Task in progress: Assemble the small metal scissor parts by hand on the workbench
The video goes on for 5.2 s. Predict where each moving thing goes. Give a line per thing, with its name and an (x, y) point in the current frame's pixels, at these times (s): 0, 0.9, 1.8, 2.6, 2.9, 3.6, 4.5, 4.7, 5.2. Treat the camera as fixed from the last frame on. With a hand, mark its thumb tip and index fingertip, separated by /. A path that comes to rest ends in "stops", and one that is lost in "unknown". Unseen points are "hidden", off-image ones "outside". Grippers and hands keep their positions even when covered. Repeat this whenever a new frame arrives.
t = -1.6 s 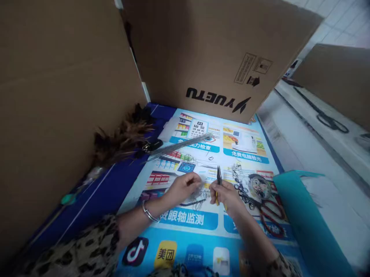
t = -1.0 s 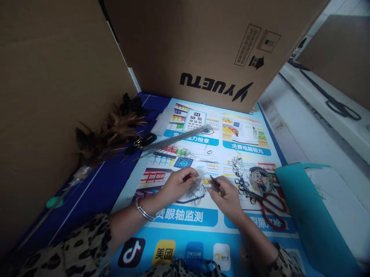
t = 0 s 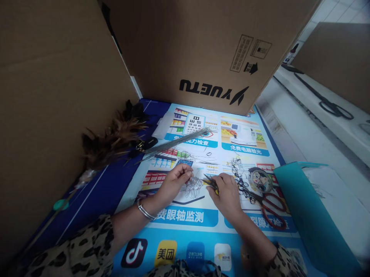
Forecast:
small clear plastic bag of metal parts: (194, 179) (202, 195) (212, 198) (209, 206) (210, 209) (209, 210) (213, 213) (214, 217) (210, 215)
left hand: (192, 173)/(192, 172) (203, 189)/(203, 187) (211, 204)/(208, 185) (211, 213)/(209, 196) (213, 216)/(211, 203) (206, 209)/(205, 202) (218, 219)/(212, 201) (213, 215)/(213, 205) (205, 206)/(210, 206)
right hand: (211, 187)/(212, 178) (207, 200)/(203, 194) (216, 191)/(210, 185) (213, 204)/(209, 198) (214, 208)/(210, 206) (221, 204)/(224, 204) (224, 205)/(227, 208) (229, 208)/(230, 209) (230, 213)/(230, 213)

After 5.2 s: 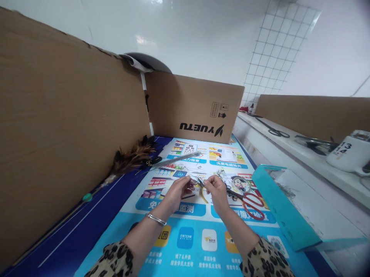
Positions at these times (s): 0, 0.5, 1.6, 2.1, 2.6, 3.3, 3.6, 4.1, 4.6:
small clear plastic bag of metal parts: (195, 185) (193, 182) (193, 186) (195, 188) (197, 179) (163, 161) (188, 177) (196, 182) (196, 184)
left hand: (191, 177)/(195, 182) (190, 178)/(189, 176) (191, 181)/(190, 183) (192, 182)/(192, 180) (192, 181)/(191, 176) (162, 165)/(159, 163) (186, 176)/(184, 174) (194, 179)/(195, 180) (194, 184)/(192, 179)
right hand: (207, 181)/(208, 184) (207, 181)/(208, 184) (199, 189)/(198, 182) (202, 186)/(202, 186) (207, 181)/(206, 178) (215, 176)/(215, 175) (204, 183)/(203, 181) (202, 180)/(201, 181) (202, 183)/(204, 183)

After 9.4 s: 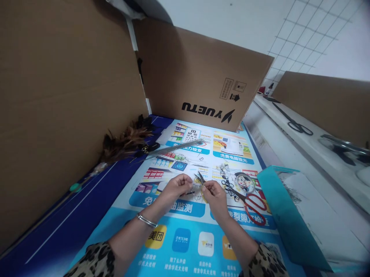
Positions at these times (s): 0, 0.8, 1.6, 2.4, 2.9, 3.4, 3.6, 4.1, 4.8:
right hand: (204, 187)/(205, 186) (202, 189)/(201, 188) (203, 187)/(202, 186) (198, 195)/(195, 187) (200, 192)/(201, 184) (206, 185)/(201, 189) (207, 185)/(201, 189) (206, 187)/(205, 188) (203, 190)/(200, 188)

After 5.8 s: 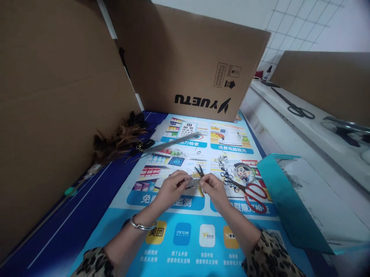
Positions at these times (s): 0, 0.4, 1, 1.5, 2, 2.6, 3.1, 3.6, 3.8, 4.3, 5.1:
small clear plastic bag of metal parts: (195, 183) (193, 183) (193, 182) (193, 180) (194, 181) (192, 184) (191, 185) (187, 181) (190, 180) stops
left hand: (187, 181)/(193, 179) (191, 184)/(191, 178) (190, 182)/(189, 173) (189, 182)/(189, 171) (187, 178)/(188, 173) (187, 178)/(188, 174) (185, 180)/(186, 180) (182, 176)/(182, 178) (184, 174)/(185, 175) (187, 180)/(187, 174) (187, 182)/(189, 176)
right hand: (202, 182)/(203, 184) (201, 182)/(201, 186) (204, 179)/(204, 183) (206, 177)/(205, 182) (207, 177)/(205, 181) (204, 178)/(204, 182) (203, 179)/(201, 184) (196, 186)/(197, 190) (202, 180)/(202, 184) (203, 179)/(201, 185) (204, 179)/(204, 183)

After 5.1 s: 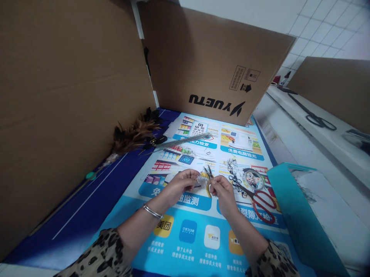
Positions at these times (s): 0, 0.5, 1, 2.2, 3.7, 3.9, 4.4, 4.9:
left hand: (198, 182)/(200, 175) (198, 179)/(197, 178) (203, 185)/(200, 184) (203, 183)/(203, 177) (199, 179)/(198, 179) (201, 182)/(202, 179) (199, 184)/(203, 182) (198, 185)/(198, 188)
right hand: (215, 180)/(214, 184) (214, 180)/(213, 183) (210, 183)/(212, 184) (212, 182)/(215, 184) (206, 187)/(207, 189) stops

